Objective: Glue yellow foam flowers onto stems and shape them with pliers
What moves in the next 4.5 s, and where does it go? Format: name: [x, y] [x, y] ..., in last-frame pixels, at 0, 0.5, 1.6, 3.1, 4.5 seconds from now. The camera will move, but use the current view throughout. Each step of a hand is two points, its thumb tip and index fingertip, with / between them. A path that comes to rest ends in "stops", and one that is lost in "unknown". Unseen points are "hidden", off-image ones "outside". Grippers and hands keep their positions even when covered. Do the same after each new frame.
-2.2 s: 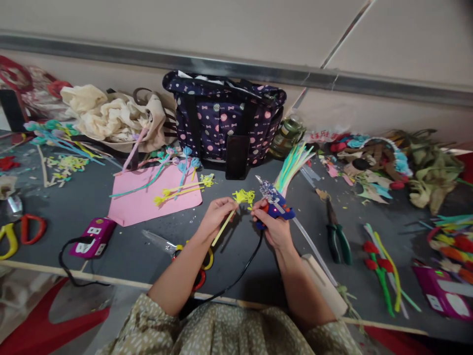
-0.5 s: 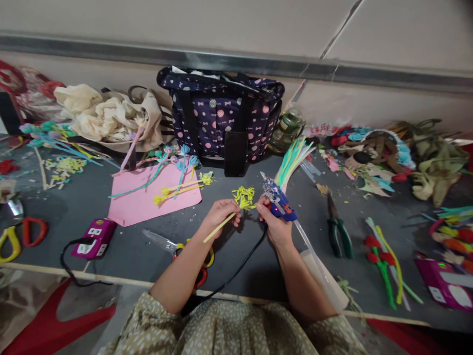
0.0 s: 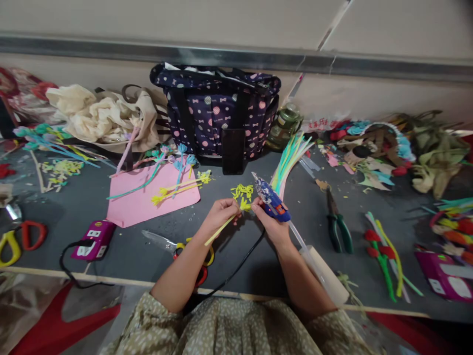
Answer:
yellow stem with foam flower: [224, 225] [226, 227] [227, 229] [238, 211] [233, 226]

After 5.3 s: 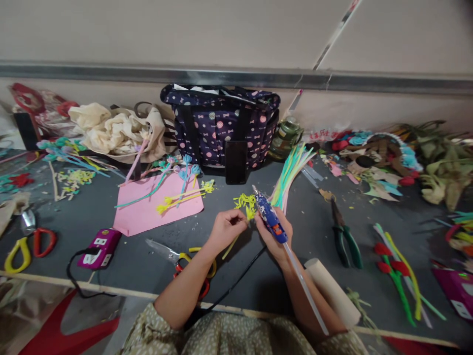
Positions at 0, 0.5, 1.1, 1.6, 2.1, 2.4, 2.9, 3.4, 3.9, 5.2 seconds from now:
blue hot glue gun: [270, 216] [280, 212] [260, 217] [258, 217] [259, 217] [259, 218] [259, 217] [259, 217] [258, 218] [255, 204]
yellow stem with foam flower: [236, 236] [229, 225] [228, 220] [229, 222] [229, 222] [229, 222] [230, 222] [230, 222] [230, 223] [212, 214]
left hand: [247, 223]/[246, 227] [236, 207]/[235, 209] [231, 203]/[232, 206] [233, 204]/[234, 207] [234, 205]/[233, 208] [233, 205]/[233, 208] [233, 205]/[234, 208] [233, 205]/[233, 208] [233, 205]/[233, 208] [210, 197]/[210, 198]
right hand: [257, 217]/[261, 214] [263, 212]/[266, 211] [249, 223]/[248, 220] [247, 224]/[248, 226] [247, 224]/[249, 224] [246, 223]/[250, 225] [246, 224]/[250, 226] [246, 225]/[251, 226] [245, 226]/[250, 226] [249, 212]/[251, 208]

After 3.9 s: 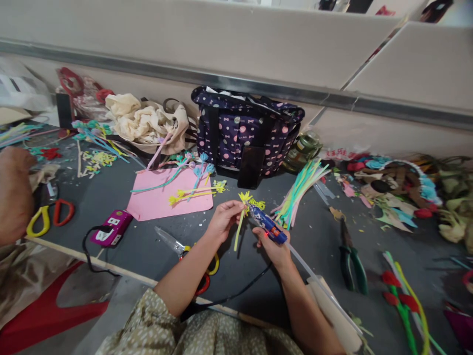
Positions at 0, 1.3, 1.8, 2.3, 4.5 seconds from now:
blue hot glue gun: [267, 224] [265, 209] [248, 206] [269, 203] hidden
yellow stem with foam flower: [240, 223] [223, 211] [221, 208] [232, 213] [233, 236]
left hand: [246, 206]/[244, 209] [224, 195]/[224, 196] [220, 194]/[220, 195] [234, 198]/[233, 200] [254, 222]/[251, 225]
right hand: [253, 229]/[258, 230] [258, 217]/[261, 213] [247, 216]/[250, 211] [254, 209]/[258, 210] unknown

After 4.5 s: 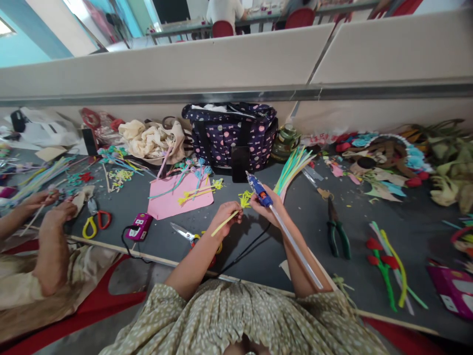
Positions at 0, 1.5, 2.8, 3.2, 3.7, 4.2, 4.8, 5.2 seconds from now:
blue hot glue gun: hidden [254, 196] hidden [271, 206] [267, 207] [268, 207] [261, 205] [261, 204]
yellow stem with foam flower: [226, 221] [227, 225] [241, 210] [238, 215] [233, 224] [233, 226] [229, 232] [229, 232]

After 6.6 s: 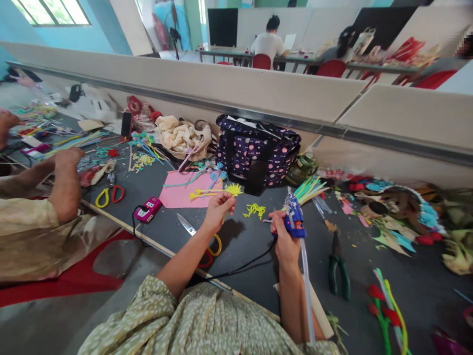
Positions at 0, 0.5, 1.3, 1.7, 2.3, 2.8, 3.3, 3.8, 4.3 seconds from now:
blue hot glue gun: [293, 217] [280, 215] [258, 218] [259, 218] [259, 220] stops
yellow stem with foam flower: [228, 204] [230, 209] [231, 213] [235, 213] [236, 215] stops
left hand: [236, 199]/[232, 200] [234, 197]/[233, 199] [235, 198]/[234, 199] [237, 200]/[237, 201] [239, 201]/[240, 202] stops
right hand: [275, 214]/[277, 216] [268, 218]/[265, 220] [246, 222]/[246, 221] [247, 223]/[247, 222] [247, 224]/[247, 224] [248, 223]/[249, 223] [248, 223]/[248, 224] stops

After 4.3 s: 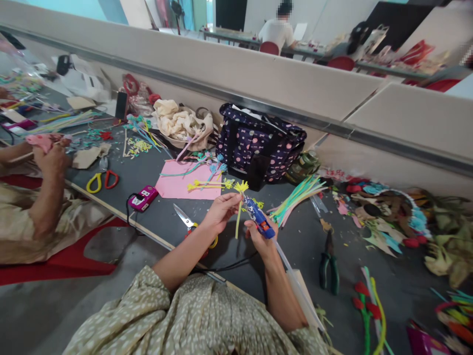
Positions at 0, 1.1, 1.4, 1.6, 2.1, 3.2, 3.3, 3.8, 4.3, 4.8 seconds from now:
blue hot glue gun: [259, 218] [258, 218] [269, 210] [278, 208] [251, 202] [271, 205] stops
yellow stem with foam flower: [239, 211] [237, 208] [232, 207] [227, 205] [219, 206] [229, 213] [233, 215] [238, 216] [234, 219] [228, 222]
left hand: [242, 196]/[242, 199] [241, 196]/[240, 199] [235, 194]/[234, 196] [230, 192]/[228, 194] [222, 194]/[221, 195] [233, 201]/[232, 201] [237, 203]/[235, 203] [241, 204]/[240, 205] [242, 207]/[240, 208] [243, 209]/[240, 212]
right hand: [244, 221]/[248, 221] [245, 222]/[249, 223] [258, 213]/[261, 214] [266, 211]/[268, 212] [248, 209]/[251, 206] [256, 203]/[261, 204] stops

